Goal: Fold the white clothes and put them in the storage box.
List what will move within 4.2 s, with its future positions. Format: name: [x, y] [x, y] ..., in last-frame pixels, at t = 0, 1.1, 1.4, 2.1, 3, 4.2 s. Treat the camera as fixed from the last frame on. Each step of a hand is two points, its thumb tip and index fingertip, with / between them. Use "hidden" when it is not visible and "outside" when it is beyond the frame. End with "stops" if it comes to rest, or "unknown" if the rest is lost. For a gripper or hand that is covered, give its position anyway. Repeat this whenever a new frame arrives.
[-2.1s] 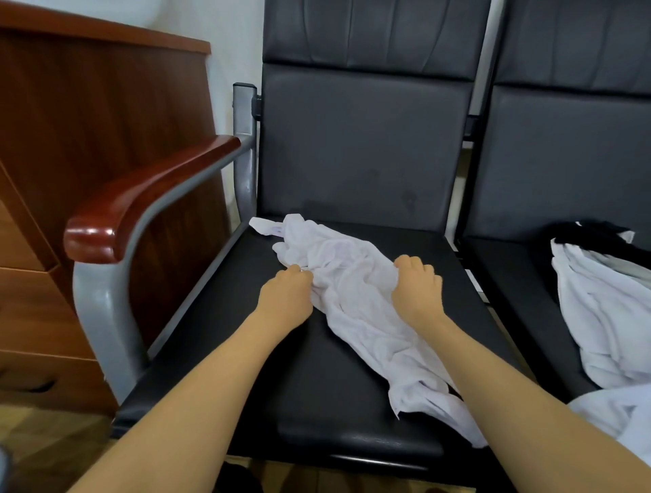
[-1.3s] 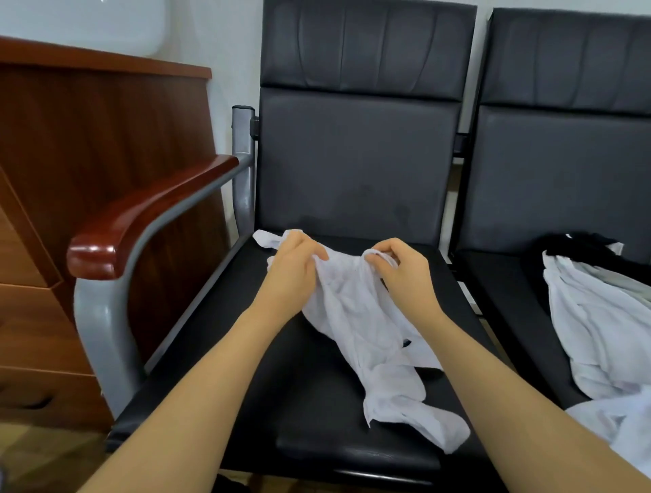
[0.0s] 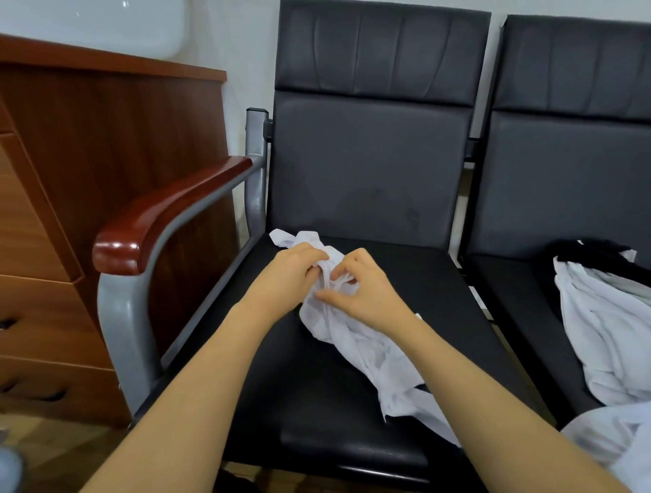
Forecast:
white tank top: [356, 341] [364, 328] [361, 323] [366, 219] [417, 206] [408, 225]
left hand: [314, 260]/[326, 251] [294, 298]/[316, 265] [307, 247]/[322, 232] [284, 43]/[296, 32] [257, 32]/outside [264, 55]/[273, 48]
right hand: [314, 292]/[328, 280] [358, 270]/[356, 270] [398, 261]/[381, 254] [522, 83]/[492, 77] outside [617, 46]/[611, 79]

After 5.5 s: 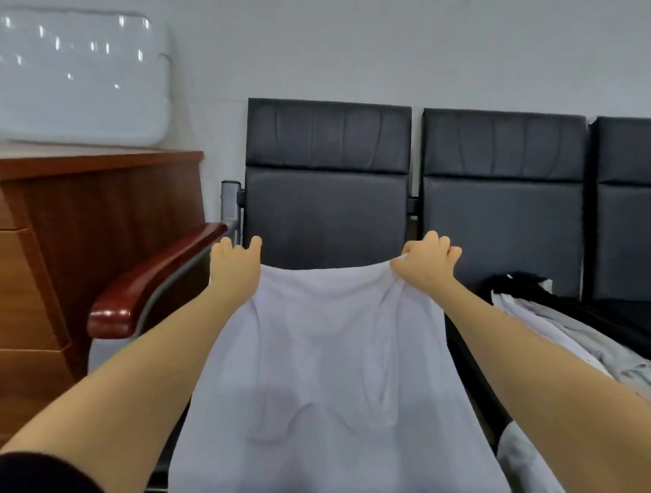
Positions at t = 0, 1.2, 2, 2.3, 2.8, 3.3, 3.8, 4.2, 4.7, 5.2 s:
white tank top: [331, 376] [338, 351] [331, 366] [326, 359] [314, 362] [310, 363] [353, 364] [398, 371] [369, 355] [326, 343]
left hand: [245, 261]/[252, 241] [256, 281]/[267, 260] [291, 369]/[282, 355] [291, 363]/[282, 346] [238, 345]/[229, 341] [248, 326]/[251, 301] [328, 308]/[336, 288] [408, 321]/[412, 317] [357, 344]/[350, 328] [320, 344]/[313, 340]
right hand: [402, 255]/[405, 260] [409, 283]/[397, 283] [359, 362]/[362, 345] [354, 354]/[356, 347] [335, 348]/[337, 329] [328, 336]/[329, 327] [383, 349]/[390, 332] [435, 322]/[421, 321] [389, 339]/[384, 339] [342, 362]/[340, 351]

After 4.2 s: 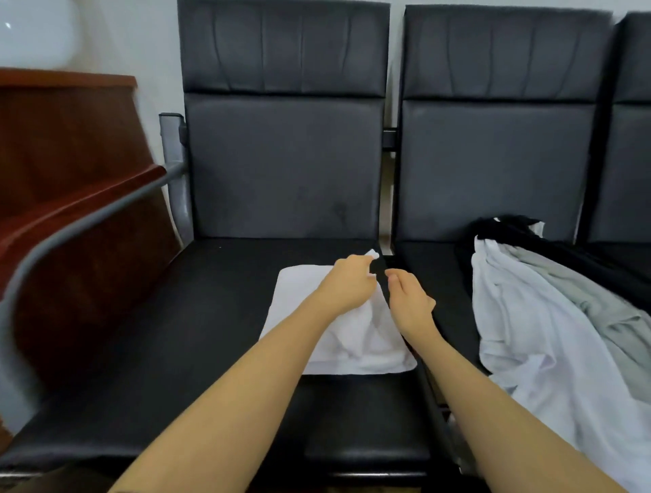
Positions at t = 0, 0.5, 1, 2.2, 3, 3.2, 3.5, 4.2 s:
white tank top: [351, 330] [322, 311] [255, 301] [243, 304] [234, 321] [212, 336] [57, 357] hidden
left hand: [365, 273]/[372, 268] [310, 300]/[305, 282] [266, 301]/[261, 297] [228, 291]/[226, 284] [216, 305]/[216, 276] [200, 308]/[200, 275] [102, 313]/[90, 278] outside
right hand: [398, 274]/[384, 272] [347, 294]/[344, 294] [286, 322]/[288, 309] [305, 280]/[305, 290] [293, 288]/[306, 286] [278, 288]/[288, 275] [184, 267]/[196, 238] outside

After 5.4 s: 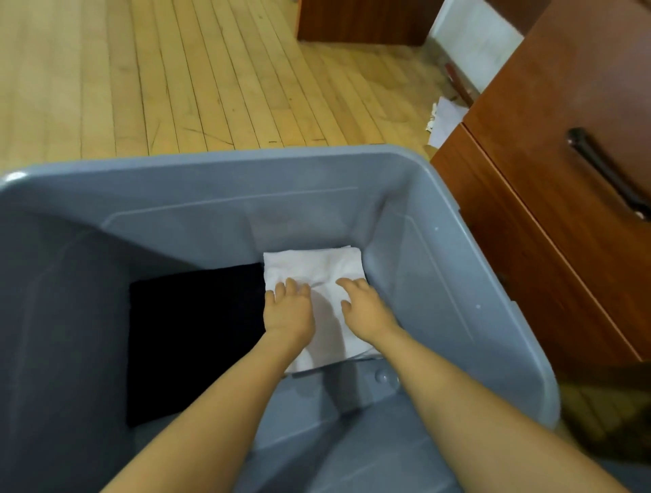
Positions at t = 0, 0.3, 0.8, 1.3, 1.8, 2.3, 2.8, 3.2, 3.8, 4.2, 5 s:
white tank top: [323, 305] [346, 387] [346, 387] hidden hidden hidden hidden hidden hidden hidden hidden
left hand: [304, 311]/[301, 282] [329, 272]/[325, 262] unknown
right hand: [345, 299]/[338, 279] [385, 271]/[374, 261] unknown

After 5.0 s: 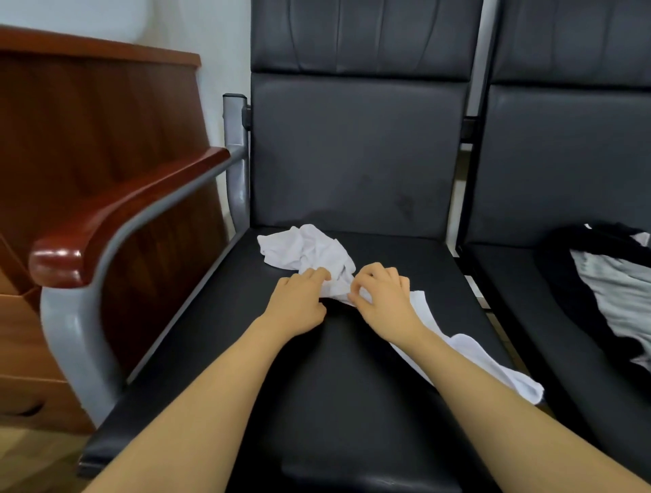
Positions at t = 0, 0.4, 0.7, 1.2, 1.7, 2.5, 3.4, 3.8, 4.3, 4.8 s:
white tank top: [351, 295] [348, 292] [340, 296] [366, 316] [374, 315] [417, 346] hidden hidden hidden hidden
left hand: [320, 300]/[329, 273] [309, 264]/[316, 265] [302, 252]/[316, 245] [301, 261]/[318, 257] [322, 269]/[325, 271] [273, 191]/[296, 185] outside outside outside [158, 23]/outside
right hand: [349, 289]/[352, 292] [376, 273]/[363, 272] [351, 272]/[354, 271] [402, 280]/[394, 274] [390, 281]/[390, 286] [415, 177]/[402, 165] outside outside outside [527, 22]/[514, 22]

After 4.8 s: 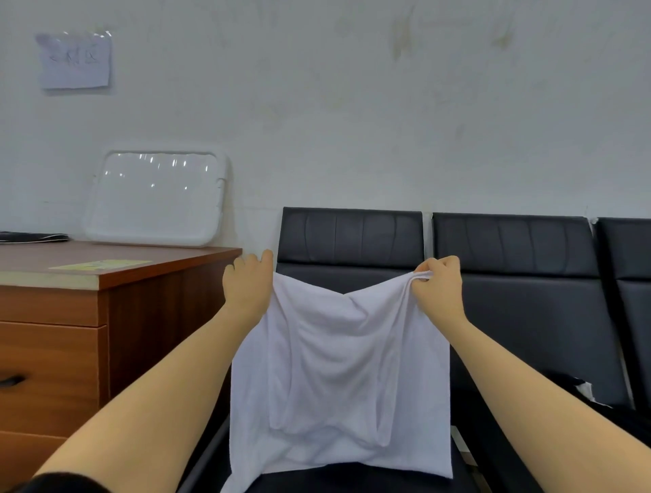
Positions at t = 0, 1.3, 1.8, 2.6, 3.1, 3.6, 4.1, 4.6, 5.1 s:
white tank top: [341, 376] [344, 370] [343, 374] [355, 385] [333, 461] [336, 464] [338, 435] [342, 465] [331, 470]
left hand: [251, 278]/[260, 255] [253, 281]/[255, 283] [252, 284]/[259, 276] [255, 226]/[240, 242] [254, 346]/[253, 343] [267, 367]/[270, 367] [263, 356]/[280, 344] [242, 415]/[261, 416] [281, 469]/[272, 456]
right hand: [424, 279]/[418, 278] [447, 278]/[437, 270] [421, 279]/[428, 285] [457, 221]/[464, 240] [389, 339]/[399, 341] [396, 359]/[391, 354] [399, 354]/[393, 353] [419, 416]/[406, 421] [373, 457]/[372, 450]

